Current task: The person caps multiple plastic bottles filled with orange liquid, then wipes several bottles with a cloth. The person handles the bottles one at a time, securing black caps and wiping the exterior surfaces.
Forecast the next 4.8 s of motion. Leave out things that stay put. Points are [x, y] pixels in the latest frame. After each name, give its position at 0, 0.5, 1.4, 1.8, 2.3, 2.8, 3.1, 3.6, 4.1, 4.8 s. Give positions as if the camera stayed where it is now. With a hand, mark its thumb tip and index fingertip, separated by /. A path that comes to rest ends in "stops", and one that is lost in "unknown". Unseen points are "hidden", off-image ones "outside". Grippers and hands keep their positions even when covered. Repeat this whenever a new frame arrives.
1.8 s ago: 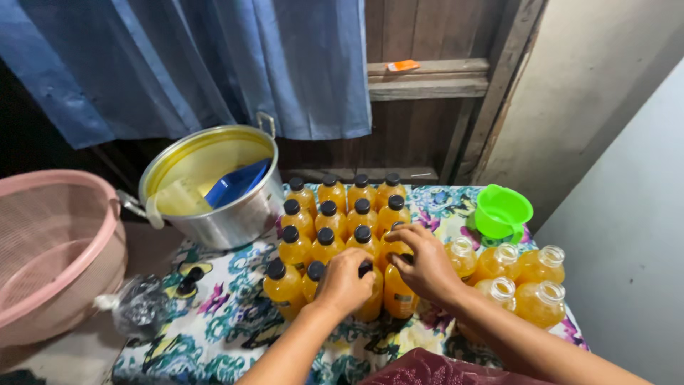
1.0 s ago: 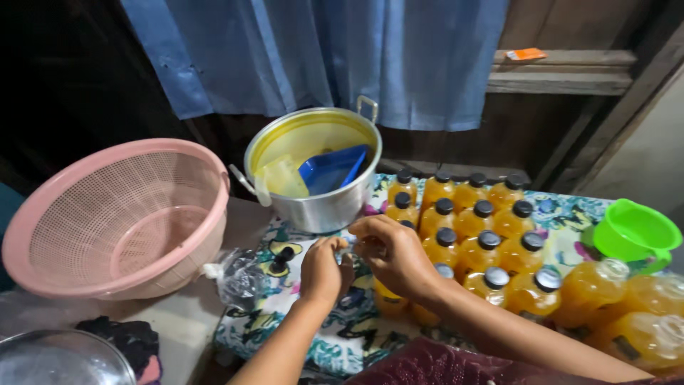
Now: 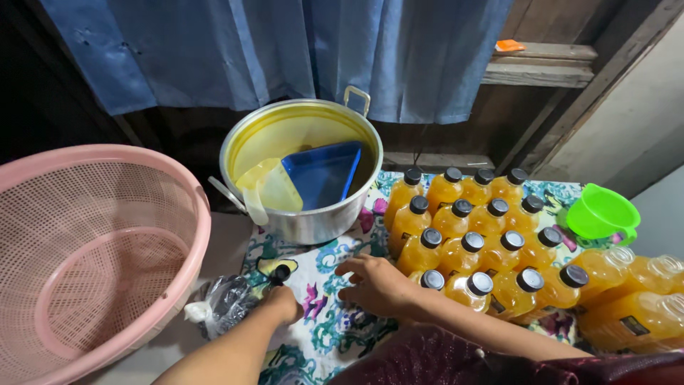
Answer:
plastic bottle of orange liquid: [598, 273] [598, 273] [598, 273] [598, 273] [627, 268] outside [664, 222] [677, 243] [646, 238] [642, 235]
black bottle cap: [275, 284] [346, 245] [664, 217] [629, 237] [660, 234] outside outside outside [682, 153] [680, 153]
left hand: [294, 309]/[285, 304] [345, 241]/[344, 238] [585, 218]/[580, 215] [598, 232]/[594, 228] [612, 242]/[599, 232] outside outside/[656, 192] outside outside/[675, 201] outside/[665, 197]
right hand: [342, 296]/[338, 272] [361, 273]/[359, 241] [625, 230]/[636, 218] [610, 263]/[615, 234] [639, 247]/[643, 228] outside outside outside/[683, 137] outside/[664, 141] outside/[673, 143]

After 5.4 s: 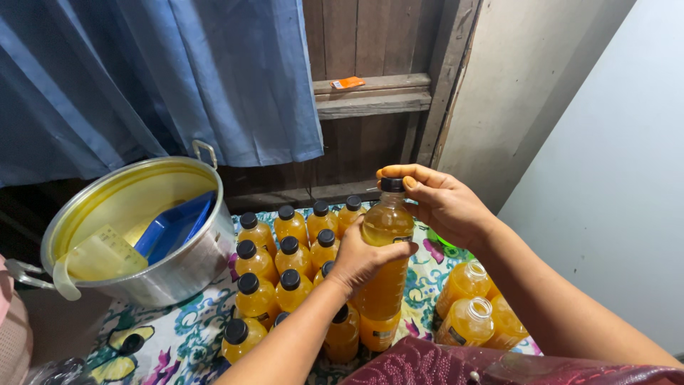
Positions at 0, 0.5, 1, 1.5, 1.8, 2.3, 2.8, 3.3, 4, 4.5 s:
left hand: [411, 246]/[402, 223] [409, 244]/[396, 218] [412, 243]/[394, 218] [412, 244]/[395, 215] [419, 264]/[388, 222] [415, 261]/[390, 225] [413, 261]/[389, 224] [416, 264]/[387, 223] stops
right hand: [407, 181]/[388, 174] [403, 183]/[390, 174] [397, 185]/[391, 177] [385, 184]/[388, 176] [394, 178]/[392, 172] [400, 175]/[396, 169] [409, 177]/[398, 176] [398, 179]/[386, 174] [402, 188]/[392, 176] [406, 187]/[391, 175]

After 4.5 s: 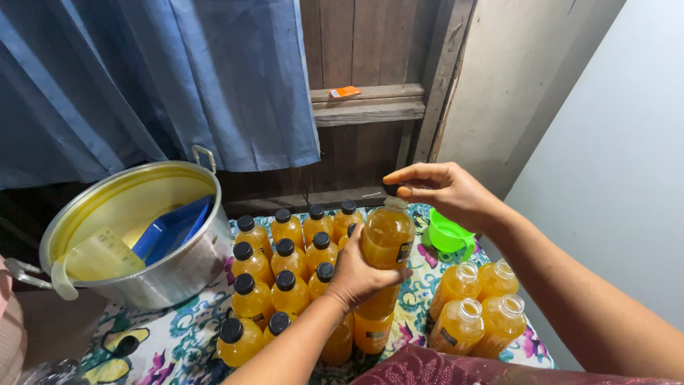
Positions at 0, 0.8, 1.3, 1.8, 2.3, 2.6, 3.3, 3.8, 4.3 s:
plastic bottle of orange liquid: [384, 256] [383, 255] [383, 256] [384, 256] [404, 224] [411, 212] [378, 234] [378, 234] [377, 223]
black bottle cap: [393, 188] [393, 193] [394, 195] [393, 194] [413, 170] [418, 168] [381, 200] [384, 201] [375, 209]
left hand: [410, 273]/[388, 230] [410, 269]/[384, 225] [410, 270]/[385, 227] [411, 271]/[385, 225] [417, 277]/[383, 207] [387, 295]/[363, 258] [371, 286]/[361, 253] [371, 286]/[362, 253] [315, 248]/[305, 219]
right hand: [401, 193]/[387, 182] [394, 198]/[391, 187] [400, 199]/[384, 185] [389, 197]/[383, 186] [398, 186]/[399, 166] [404, 183]/[411, 161] [372, 214]/[380, 199] [376, 208]/[380, 197] [332, 225]/[336, 197]

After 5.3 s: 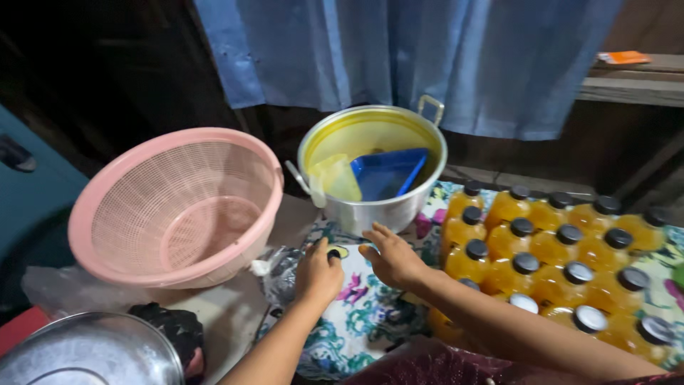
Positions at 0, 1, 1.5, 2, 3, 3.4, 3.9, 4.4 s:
black bottle cap: [333, 256] [380, 236] [410, 224] [594, 252] outside outside outside outside
left hand: [332, 257]/[322, 239] [320, 269]/[311, 253] [398, 221]/[402, 229] [573, 235]/[567, 244] outside outside outside outside
right hand: [363, 249]/[366, 234] [343, 285]/[343, 273] [395, 232]/[404, 217] [586, 262]/[596, 241] outside outside outside outside

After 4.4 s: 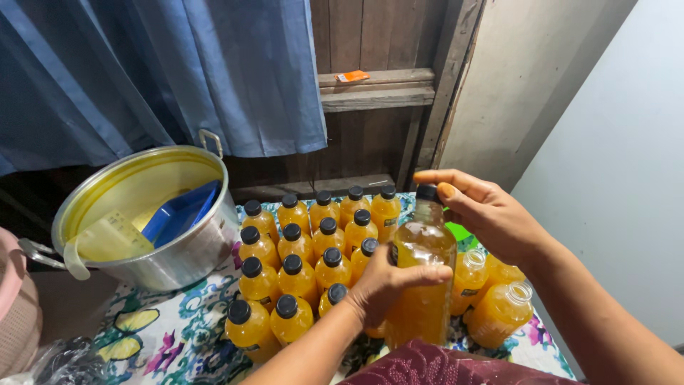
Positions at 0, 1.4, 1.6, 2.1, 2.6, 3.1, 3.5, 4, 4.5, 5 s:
plastic bottle of orange liquid: [421, 278] [419, 285] [419, 285] [418, 282] [418, 281] [433, 249] [419, 227] [396, 248] [392, 247] [390, 240]
black bottle cap: [430, 194] [427, 213] [426, 212] [427, 209] [425, 207] [449, 183] [433, 193] [402, 220] [396, 223] hidden
left hand: [444, 274]/[440, 247] [442, 281]/[444, 255] [442, 281]/[444, 253] [442, 274]/[441, 252] [442, 272]/[439, 250] [458, 268]/[440, 212] [397, 315]/[389, 273] [391, 301]/[389, 279] [390, 299]/[388, 277] [361, 249]/[353, 258]
right hand: [444, 190]/[419, 182] [444, 216]/[423, 207] [437, 214]/[422, 207] [436, 201]/[415, 189] [434, 200]/[411, 191] [438, 196]/[425, 181] [429, 208]/[420, 192] [409, 224]/[392, 222] [405, 226]/[386, 224] [368, 222]/[356, 202]

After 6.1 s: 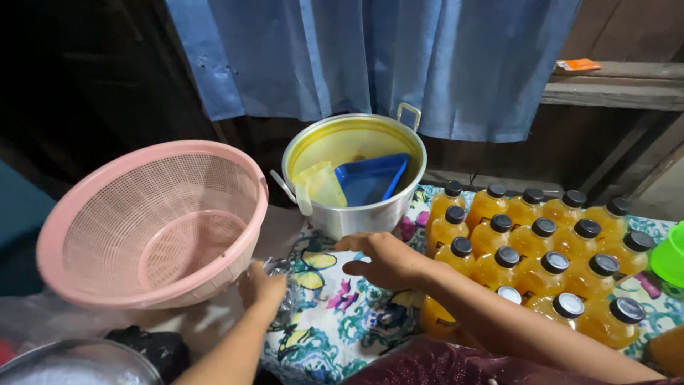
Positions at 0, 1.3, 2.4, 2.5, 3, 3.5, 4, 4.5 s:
clear plastic bag of black caps: [276, 293] [330, 286] [342, 268] [331, 266] [339, 263] [336, 268] [356, 301] [356, 309]
left hand: [277, 278]/[264, 268] [338, 241]/[338, 249] [324, 241]/[338, 233] [323, 238]/[334, 221] [351, 213]/[342, 212] [323, 250]/[334, 222] [337, 263]/[344, 266] [313, 276]/[317, 274]
right hand: [347, 271]/[338, 249] [345, 255]/[343, 245] [363, 213]/[354, 216] [362, 207]/[354, 212] [353, 232]/[352, 209] [388, 219]/[381, 218] [350, 269]/[360, 271] [386, 266]/[384, 264]

